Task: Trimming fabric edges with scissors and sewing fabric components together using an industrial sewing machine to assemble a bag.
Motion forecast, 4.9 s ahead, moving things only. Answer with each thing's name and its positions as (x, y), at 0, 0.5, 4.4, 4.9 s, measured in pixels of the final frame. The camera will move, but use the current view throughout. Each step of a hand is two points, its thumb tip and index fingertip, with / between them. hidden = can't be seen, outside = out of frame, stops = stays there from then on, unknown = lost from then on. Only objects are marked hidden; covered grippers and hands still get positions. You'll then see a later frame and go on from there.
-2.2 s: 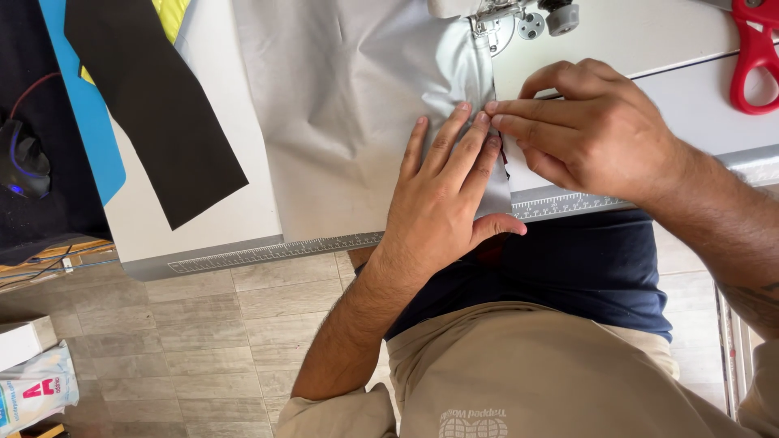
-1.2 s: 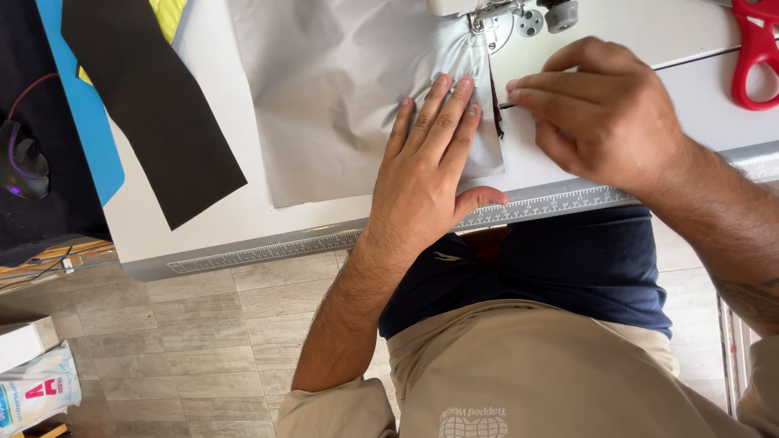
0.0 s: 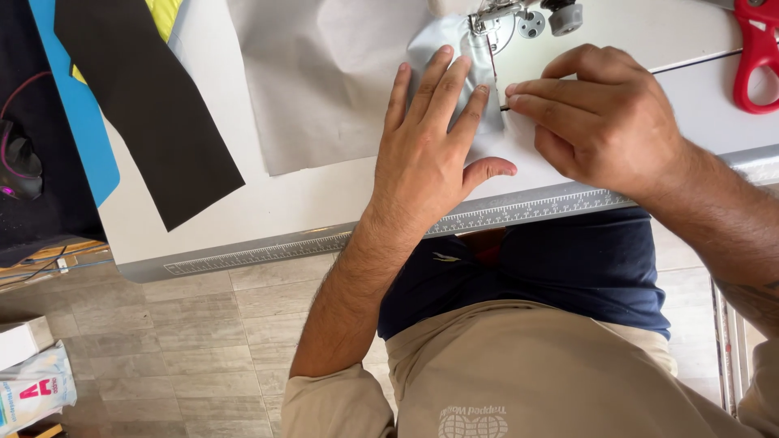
maroon quilted bag panel with silver lining: (353, 67) (351, 67) (311, 152) (303, 125)
left hand: (520, 171)/(481, 90) (512, 168)/(476, 88) (526, 203)/(485, 142) (495, 157)/(488, 162)
right hand: (534, 103)/(509, 94) (513, 110)/(492, 91) unknown

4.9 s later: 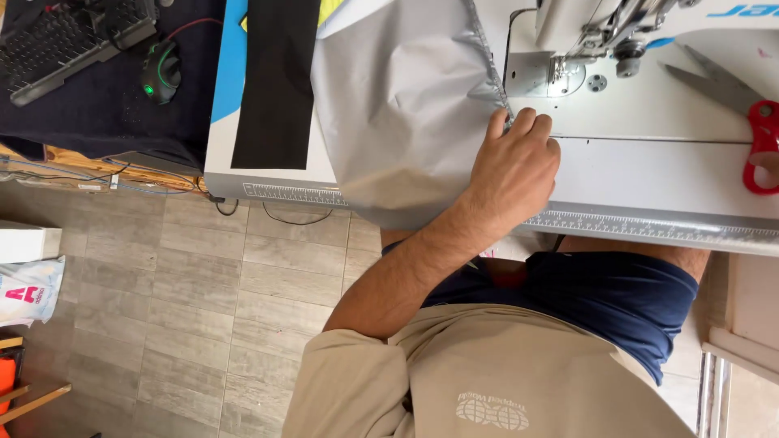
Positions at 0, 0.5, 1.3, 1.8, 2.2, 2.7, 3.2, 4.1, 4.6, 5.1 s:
maroon quilted bag panel with silver lining: (408, 103) (398, 106) (420, 112) (427, 121) (425, 119) (421, 154) (450, 204) (453, 197) (452, 200) (481, 207)
red-handled scissors: (757, 116) (761, 155) (729, 187) (681, 169) (664, 159) (684, 198) (612, 238) (563, 178) (659, 214) (662, 233)
left hand: (540, 168)/(534, 170) (527, 162)/(555, 143) (548, 159)/(556, 148) (568, 138)/(564, 123) (568, 139)/(567, 123) (494, 201)/(486, 160) (464, 130)/(444, 112) (440, 178)/(431, 178) (415, 163)/(406, 166) (492, 218)/(481, 210)

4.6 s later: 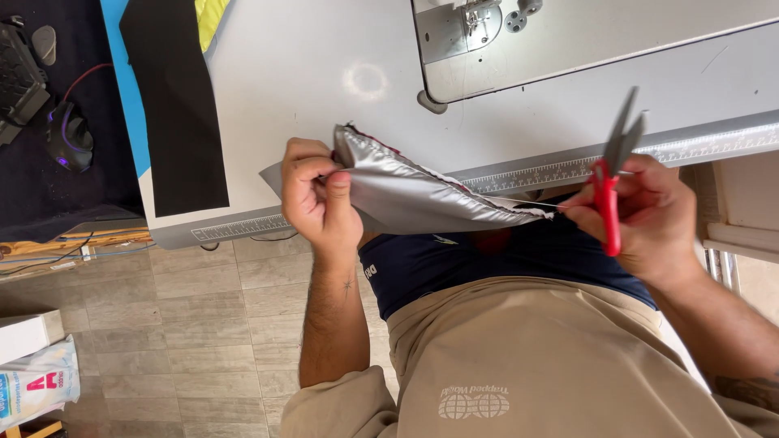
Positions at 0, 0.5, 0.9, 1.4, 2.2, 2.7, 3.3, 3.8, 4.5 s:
maroon quilted bag panel with silver lining: (402, 192) (427, 197) (374, 204) (382, 207) (401, 211) (405, 213) (356, 212) (365, 256) (468, 234)
red-handled scissors: (606, 176) (603, 195) (543, 187) (592, 270) (593, 274) (581, 265) (721, 50) (683, 10) (683, 10)
left hand: (338, 171)/(336, 173) (440, 207)/(430, 198) (466, 216)/(451, 219) (463, 250)/(454, 266) (461, 257)/(455, 285) (476, 256)/(463, 286) (447, 229)/(447, 246) (448, 228)/(462, 234) (442, 259)/(425, 193)
right hand: (571, 216)/(594, 171) (574, 253)/(603, 173) (527, 235)/(541, 166) (606, 315)/(567, 266) (608, 315)/(567, 271) (595, 307)/(555, 267) (696, 104)/(729, 46) (566, 163)/(580, 120) (484, 187)/(504, 150)

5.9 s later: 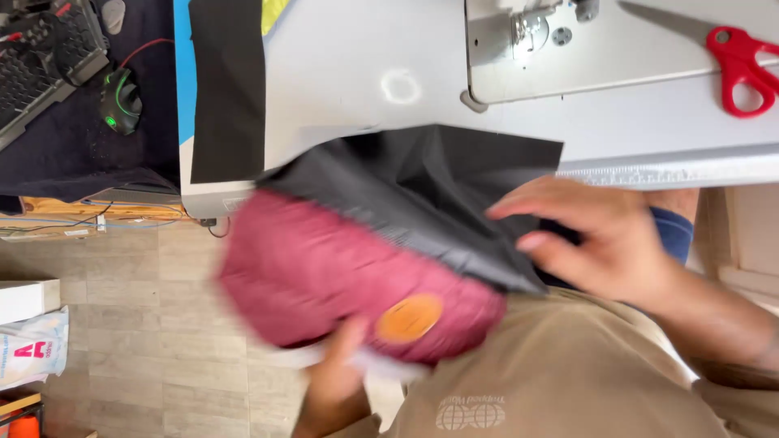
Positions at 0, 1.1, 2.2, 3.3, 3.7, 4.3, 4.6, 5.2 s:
maroon quilted bag panel with silver lining: (383, 243) (550, 278) (537, 273) (371, 189) (408, 170) (420, 165) (431, 166) (439, 171)
left hand: (351, 294)/(350, 249) (503, 50)/(501, 61) unknown
right hand: (526, 234)/(508, 201) (585, 286)/(562, 259) (586, 283)/(562, 248) (457, 229)/(464, 241) (479, 238)/(475, 232) (502, 120)/(496, 116) (513, 132)/(507, 120) (513, 142)/(506, 111)

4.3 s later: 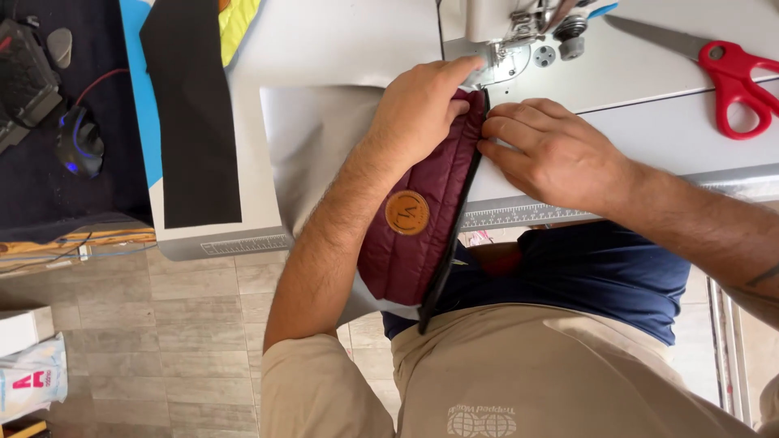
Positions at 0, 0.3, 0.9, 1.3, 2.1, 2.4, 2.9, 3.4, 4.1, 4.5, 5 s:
maroon quilted bag panel with silver lining: (408, 195) (420, 195) (428, 198) (433, 190) (430, 194) (435, 190) (440, 186) (447, 172) (436, 183) (442, 180) (446, 183)
left hand: (461, 106)/(479, 58) (473, 109)/(478, 78) (474, 87)/(471, 79) (460, 74)/(439, 65) (521, 136)/(492, 71) (521, 119)/(492, 55) (521, 114)/(489, 50) (459, 123)/(432, 72) (388, 162)/(369, 129) (388, 160)/(360, 116) (510, 108)/(497, 66)
right hand: (491, 147)/(485, 143) (504, 159)/(497, 147) (505, 168)/(496, 135) (507, 164)/(498, 116) (508, 151)/(514, 104) (509, 151)/(516, 86) (509, 152)/(514, 78) (526, 184)/(539, 163) (526, 240)/(531, 243) (519, 242)/(530, 261) (514, 244)/(528, 263)

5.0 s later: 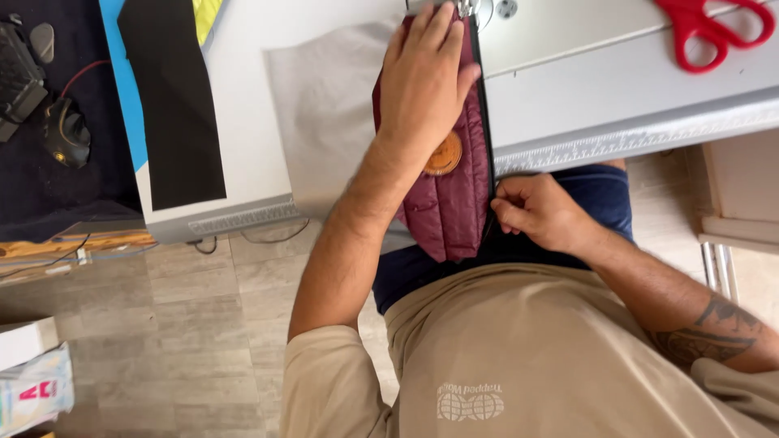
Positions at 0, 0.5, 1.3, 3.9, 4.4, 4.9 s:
left hand: (475, 66)/(458, 25) (483, 73)/(452, 13) (485, 80)/(453, 17) unknown
right hand: (491, 203)/(505, 221) (515, 136)/(512, 131) (495, 69)/(478, 43) unknown

